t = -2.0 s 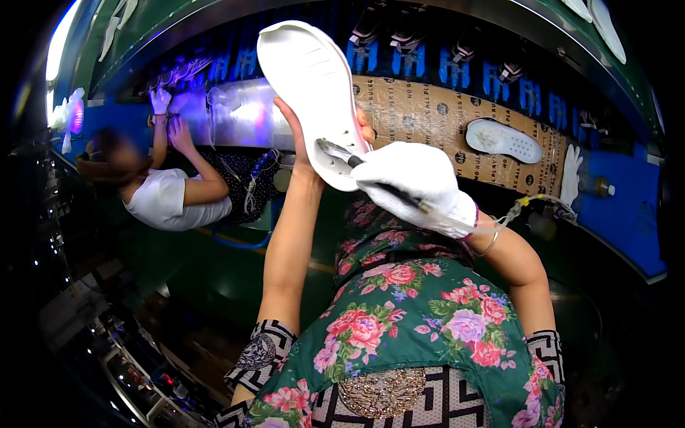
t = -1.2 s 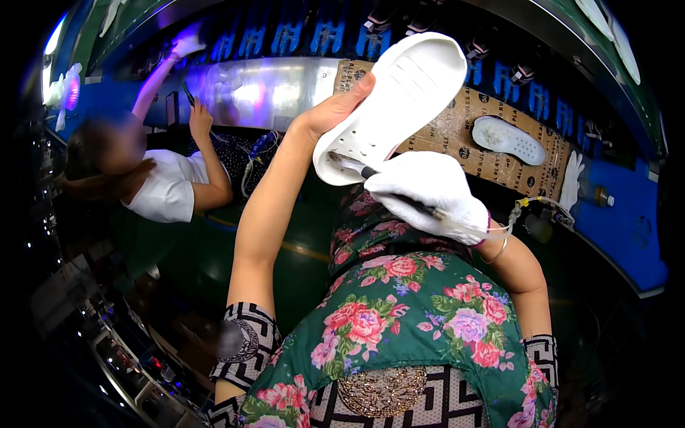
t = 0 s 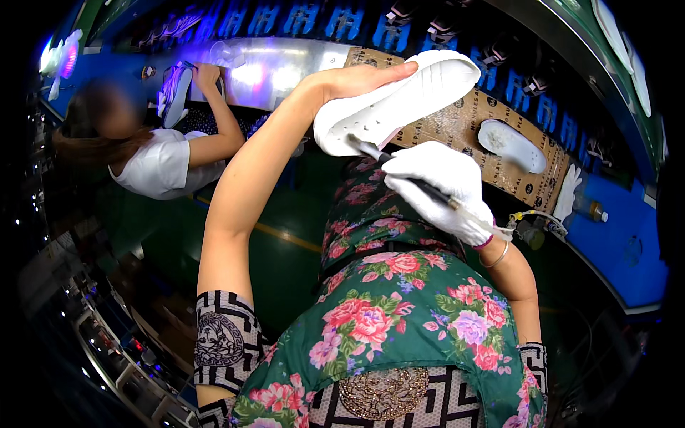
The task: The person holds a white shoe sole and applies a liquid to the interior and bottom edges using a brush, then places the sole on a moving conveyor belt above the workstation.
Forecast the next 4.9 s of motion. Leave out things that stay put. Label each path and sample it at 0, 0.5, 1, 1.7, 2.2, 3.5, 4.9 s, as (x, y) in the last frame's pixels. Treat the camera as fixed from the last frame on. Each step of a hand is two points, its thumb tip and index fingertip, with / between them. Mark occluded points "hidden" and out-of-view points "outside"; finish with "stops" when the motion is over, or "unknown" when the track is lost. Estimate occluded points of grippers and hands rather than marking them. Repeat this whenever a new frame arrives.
black-handled glue brush with feed tube: (409, 175) (455, 132) (449, 125) (448, 140) (438, 124) (459, 119) (436, 157)
white shoe sole with pink trim: (394, 105) (399, 97) (409, 107) (386, 104) (417, 111) (398, 81) (377, 56)
left hand: (421, 68)/(398, 96) (383, 39)/(423, 60) (410, 121)/(423, 120) (326, 105)/(408, 83) (380, 121)/(431, 111) (341, 84)/(418, 67) (300, 72)/(403, 53)
right hand: (397, 184)/(390, 168) (444, 136)/(446, 118) (439, 130)/(441, 115) (428, 143)/(437, 123) (429, 148)/(429, 104) (446, 122)/(454, 105) (415, 163)/(419, 144)

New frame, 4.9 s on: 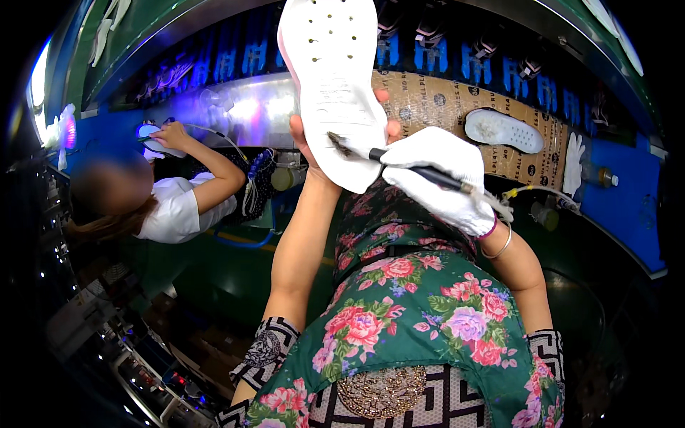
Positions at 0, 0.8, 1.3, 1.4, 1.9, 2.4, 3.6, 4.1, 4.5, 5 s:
black-handled glue brush with feed tube: (409, 167) (401, 197) (402, 203) (399, 204) (394, 206) (429, 158) (389, 206) (464, 180) (467, 160) (460, 155)
white shoe sole with pink trim: (337, 86) (349, 86) (377, 97) (380, 98) (371, 92) (377, 101) (355, 92) (362, 64) outside hidden
left hand: (273, 118)/(361, 75) (265, 102)/(386, 92) (277, 93)/(396, 83) (275, 93)/(397, 85) (282, 89)/(400, 86) (319, 99)/(385, 89) (270, 97)/(386, 81) (267, 91)/(369, 61) outside outside
right hand: (391, 176)/(390, 159) (390, 211)/(391, 193) (389, 217)/(390, 201) (386, 212)/(385, 201) (381, 217)/(382, 205) (412, 164)/(410, 144) (377, 218)/(373, 205) (474, 184)/(470, 175) (468, 158)/(467, 147) (461, 151)/(458, 143)

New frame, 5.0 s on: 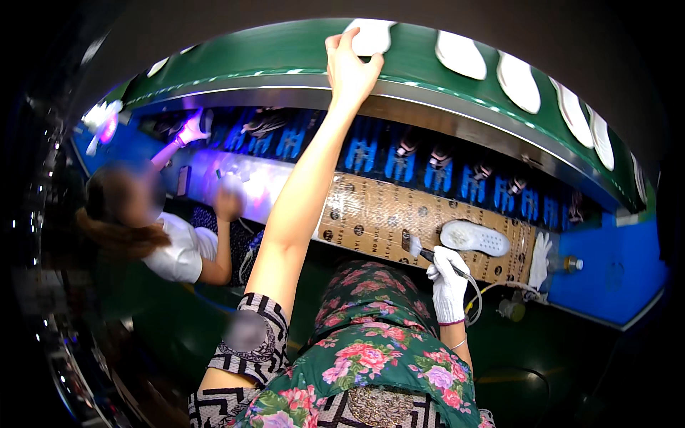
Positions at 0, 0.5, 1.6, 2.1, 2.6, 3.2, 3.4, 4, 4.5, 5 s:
black-handled glue brush with feed tube: (437, 259) (445, 234) (394, 243) (397, 226) (399, 227) (370, 258) (376, 247) (374, 264) (357, 281) (369, 281)
white shoe sole with pink trim: (369, 35) (301, 94) (350, 254) (362, 243) (360, 244) (344, 233) (345, 231) (324, 222) (313, 213) (310, 208)
left hand: (370, 50)/(355, 29) (292, 128)/(276, 105) (318, 236)/(376, 245) (317, 233)/(378, 217) (321, 234)/(385, 225) (302, 225)/(352, 204) (300, 219)/(351, 202) (278, 216)/(350, 205) (271, 209)/(339, 201) (266, 200)/(332, 191)
right hand: (438, 255)/(437, 249) (448, 229)/(447, 222) (384, 252)/(385, 240) (382, 228)/(383, 215) (389, 227)/(388, 211) (365, 264)/(356, 250) (372, 256)/(363, 242) (362, 267)/(355, 257) (356, 294)/(344, 276) (358, 288)/(352, 278)

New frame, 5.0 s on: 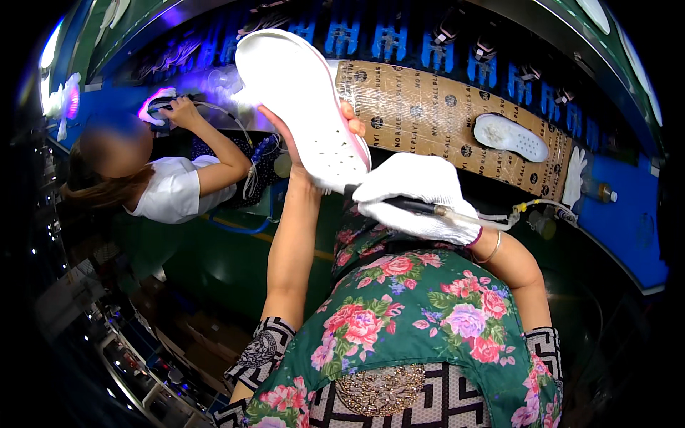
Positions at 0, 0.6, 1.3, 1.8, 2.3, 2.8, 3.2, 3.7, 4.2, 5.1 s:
black-handled glue brush with feed tube: (385, 199) (386, 211) (387, 205) (395, 190) (436, 140) (415, 142) (417, 146) (410, 146) (428, 132) (395, 151)
white shoe sole with pink trim: (306, 111) (357, 104) (387, 133) (382, 124) (379, 116) (393, 125) (370, 127) (374, 133) (391, 125) (363, 83)
left hand: (257, 111)/(334, 87) (300, 78)/(380, 83) (400, 96)/(396, 122) (401, 87)/(394, 114) (349, 68)/(403, 88) (380, 127)/(399, 122) (319, 131)/(370, 109) (329, 137)/(384, 111) (355, 128)/(400, 103) (313, 93)/(392, 72)
right hand: (372, 208)/(363, 197) (380, 214)/(368, 207) (382, 213)/(370, 204) (384, 198)/(376, 188) (424, 142)/(423, 127) (406, 146)/(406, 132) (403, 151)/(403, 131) (398, 149)/(392, 132) (409, 139)/(415, 115) (387, 151)/(379, 135)

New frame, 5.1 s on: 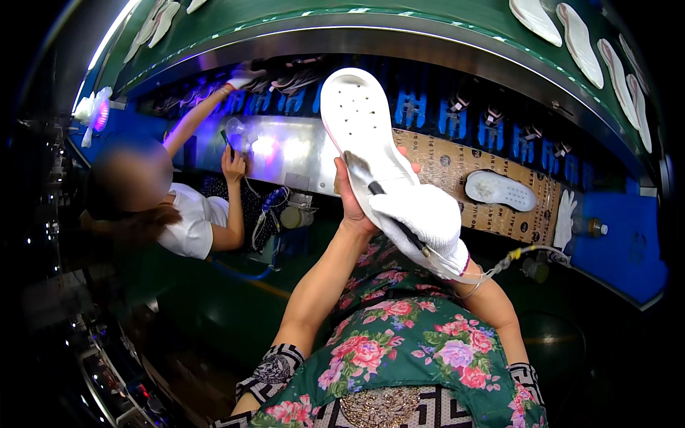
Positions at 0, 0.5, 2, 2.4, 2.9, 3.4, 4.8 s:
black-handled glue brush with feed tube: (396, 214) (409, 215) (407, 231) (405, 247) (399, 246) (422, 204) (418, 187)
white shoe sole with pink trim: (370, 152) (357, 147) (394, 167) (408, 171) (402, 156) (383, 163) outside
left hand: (327, 158)/(395, 142) (314, 151)/(381, 132) (328, 145)/(409, 155) (337, 147)/(417, 156) (339, 139)/(414, 144) (351, 151)/(399, 149) (252, 11)/outside
right hand: (389, 214)/(384, 201) (394, 217)/(391, 204) (393, 243)/(394, 230) (391, 261)/(392, 246) (389, 255)/(392, 242) (411, 206)/(412, 195) (420, 180)/(419, 174)

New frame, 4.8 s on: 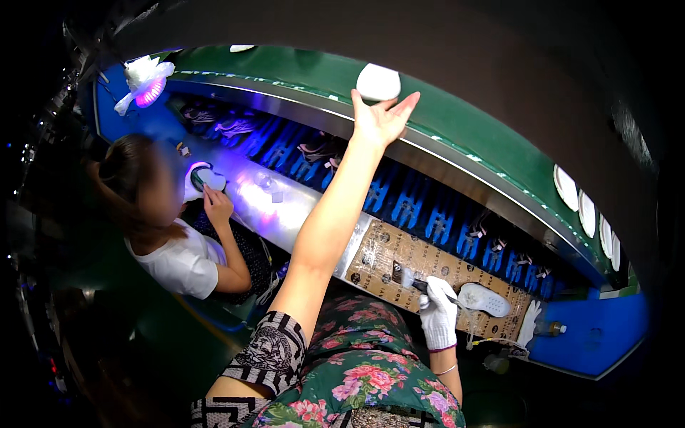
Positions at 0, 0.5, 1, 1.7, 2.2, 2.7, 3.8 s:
black-handled glue brush with feed tube: (430, 289) (434, 281) (429, 283) (460, 304) (457, 308) (459, 297) (432, 317)
white shoe sole with pink trim: (379, 82) (393, 79) (393, 79) (393, 79) (393, 79) hidden hidden
white shoe sole with pink trim: hidden hidden (320, 56) (365, 298) (404, 313) (409, 295) (402, 289)
left hand: (354, 89)/(400, 95) (338, 51)/(337, 47) (316, 76)/(312, 70) (342, 235)/(352, 232) (380, 285)/(420, 302) (370, 275)/(430, 282) (374, 267)/(417, 266)
right hand: (434, 284)/(433, 278) (438, 276)/(436, 271) (431, 278)/(430, 273) (454, 309)/(458, 299) (449, 312)/(453, 304) (449, 302)/(456, 286) (430, 317)/(435, 309)

